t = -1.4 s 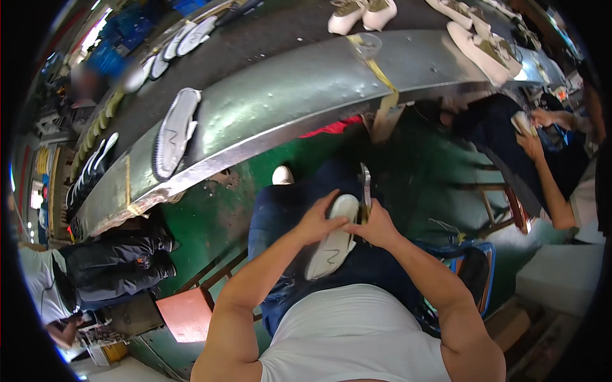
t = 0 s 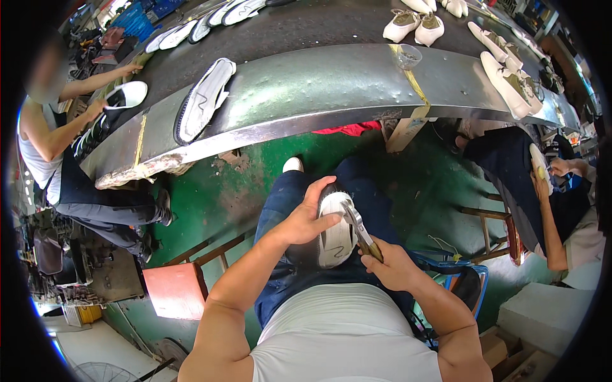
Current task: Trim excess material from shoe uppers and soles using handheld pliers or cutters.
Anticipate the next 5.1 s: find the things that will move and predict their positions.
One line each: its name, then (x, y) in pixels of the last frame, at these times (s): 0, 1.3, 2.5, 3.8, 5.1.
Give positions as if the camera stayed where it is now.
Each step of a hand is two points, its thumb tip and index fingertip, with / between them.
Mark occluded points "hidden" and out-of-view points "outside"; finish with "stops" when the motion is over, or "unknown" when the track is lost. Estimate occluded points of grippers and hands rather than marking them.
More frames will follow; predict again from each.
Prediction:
black loafer with white underside: (335, 227) (328, 230) (347, 227) (353, 225) (348, 215)
metal lasting pliers: (360, 227) (352, 225) (375, 221) (366, 234) (392, 240)
left hand: (337, 218)/(332, 178) (328, 208)/(329, 183) (333, 230)/(335, 213) (327, 229)/(329, 219) (325, 239)/(322, 198)
right hand: (364, 258)/(361, 243) (363, 245)/(366, 234) (355, 246)/(366, 232) (380, 242)/(380, 232) (384, 263)/(383, 255)

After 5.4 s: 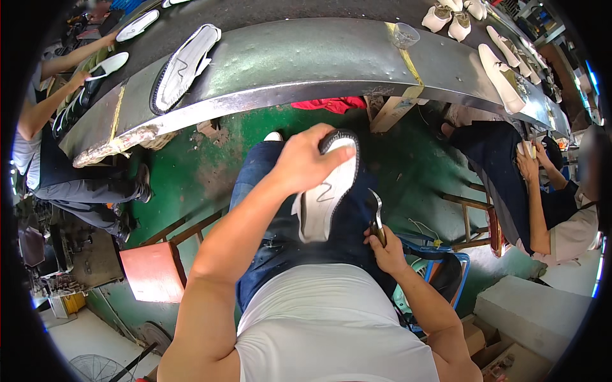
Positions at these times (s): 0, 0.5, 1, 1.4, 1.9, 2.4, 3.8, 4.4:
black loafer with white underside: (327, 187) (335, 202) (323, 201) (327, 203) stops
metal lasting pliers: (378, 218) (352, 213) (338, 204) (346, 216) (349, 188) (342, 227) (342, 218) (345, 242)
left hand: (350, 156)/(333, 139) (320, 205)/(321, 201) (308, 185)/(322, 184) (322, 185)/(322, 176) (335, 191)/(326, 183) (334, 190)/(331, 186) (321, 232)/(305, 198) (313, 245)/(308, 203)
right hand: (370, 238)/(369, 231) (363, 234)/(362, 219) (344, 220)/(352, 220) (343, 229)/(339, 234) (358, 194)/(362, 203) (356, 241)/(356, 230) (347, 234)/(357, 233) (359, 260)/(362, 256)

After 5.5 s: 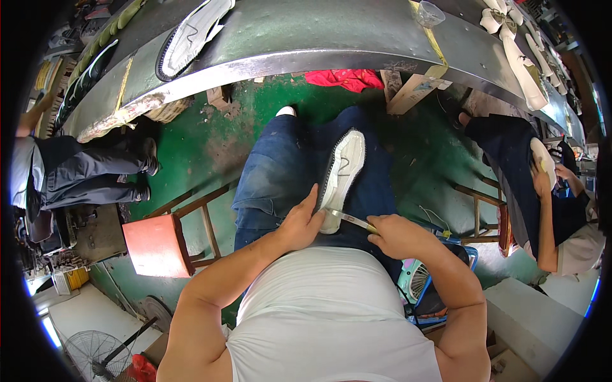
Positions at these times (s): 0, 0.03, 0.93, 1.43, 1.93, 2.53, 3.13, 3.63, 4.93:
black loafer with white underside: (340, 180) (341, 179) (343, 178) (341, 179) (342, 178) outside outside outside outside
black loafer with white underside: (191, 36) (191, 36) (191, 36) (191, 36) (191, 36) (191, 36) (191, 36) (238, 83) (319, 181)
metal lasting pliers: (354, 221) (354, 221) (352, 217) (367, 199) (367, 171) (380, 177) (381, 178) (381, 178) (346, 177)
left hand: (322, 212)/(313, 186) (322, 212)/(313, 186) (326, 210)/(318, 181) (336, 191)/(323, 167) (333, 192)/(317, 161) outside outside (234, 45)/(232, 21) (320, 153)/(325, 126)
right hand: (369, 236)/(372, 230) (369, 235)/(372, 229) (366, 231)/(368, 224) (373, 221)/(379, 222) (366, 178)/(370, 190) (385, 185)/(372, 195) (385, 184)/(372, 194) (381, 187)/(372, 192) (353, 196)/(357, 188)

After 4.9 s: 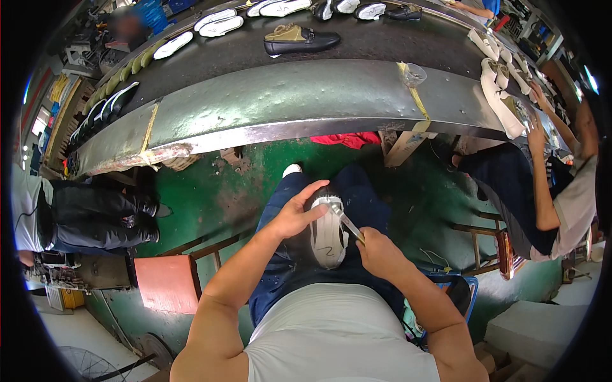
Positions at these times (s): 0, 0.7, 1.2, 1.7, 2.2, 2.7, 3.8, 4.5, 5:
black loafer with white underside: (327, 229) (340, 284) (342, 271) (349, 249) (354, 219) (352, 236) (358, 236) (355, 237) (351, 233)
metal lasting pliers: (349, 224) (376, 266) (353, 277) (387, 220) (398, 169) (390, 242) (361, 250) (357, 247) (362, 245)
left hand: (327, 205)/(331, 183) (349, 301)/(351, 255) (343, 290)/(346, 239) (321, 237)/(332, 233) (339, 224)/(338, 207) (342, 255)/(334, 226) (344, 264)/(335, 226) (337, 245)/(339, 233) (325, 224)/(330, 226)
right hand: (356, 240)/(359, 234) (355, 310)/(364, 257) (351, 288)/(361, 258) (371, 262)/(374, 225) (367, 200)/(379, 184) (388, 257)/(386, 246) (379, 261)/(371, 239) (376, 267)/(383, 261) (369, 263)/(371, 249)

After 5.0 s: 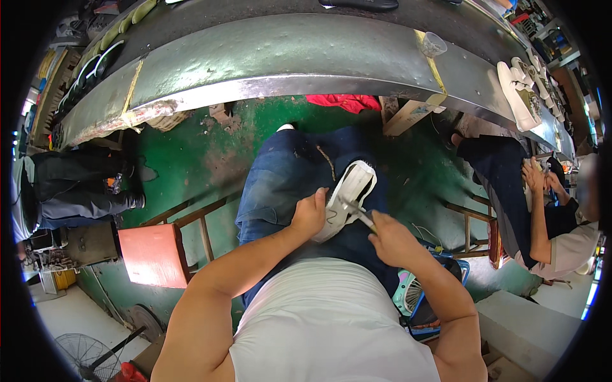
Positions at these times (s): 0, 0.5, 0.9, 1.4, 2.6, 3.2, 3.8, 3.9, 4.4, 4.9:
metal lasting pliers: (361, 216) (380, 202) (369, 190) (347, 224) (365, 211) (377, 202) (354, 201) (353, 204) (372, 207) (372, 184)
left hand: (323, 190)/(326, 192) (338, 207)/(348, 184) (333, 210)/(327, 184) (331, 225)/(324, 192) (332, 187)/(330, 182) (347, 193)/(339, 199) (333, 172)/(341, 171) (338, 175)/(340, 169) (350, 181)/(340, 175) (355, 185)/(342, 178)
right hand: (367, 237)/(371, 221) (380, 227)/(383, 228) (371, 201)/(379, 202) (353, 233)/(360, 230) (371, 231)/(373, 229) (383, 220)/(385, 223) (355, 216)/(362, 220) (352, 218)/(358, 223) (376, 220)/(368, 229) (375, 202)/(380, 209)

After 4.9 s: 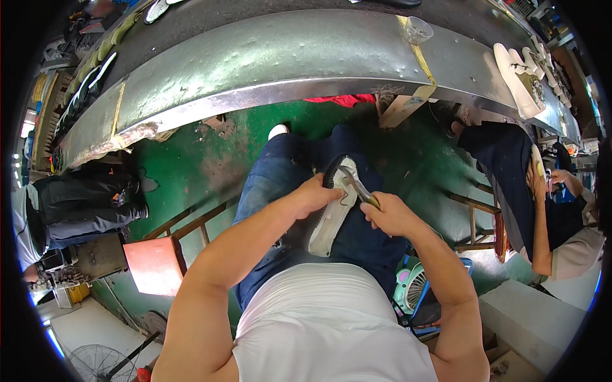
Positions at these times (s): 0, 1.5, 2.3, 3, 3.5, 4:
black loafer with white underside: (334, 205) (332, 205) (334, 208) (337, 209) (337, 207) (315, 197)
metal lasting pliers: (361, 189) (355, 262) (350, 249) (359, 247) (355, 188) (426, 135)
left hand: (343, 191)/(332, 182) (335, 208)/(318, 176) (343, 212)/(328, 183) (328, 232)/(312, 196) (333, 236)/(314, 197) (320, 170)/(322, 169)
right hand: (364, 208)/(371, 215) (370, 276)/(372, 265) (368, 260)/(368, 247) (369, 261)/(377, 256) (357, 212)/(367, 215) (426, 153)/(422, 154)

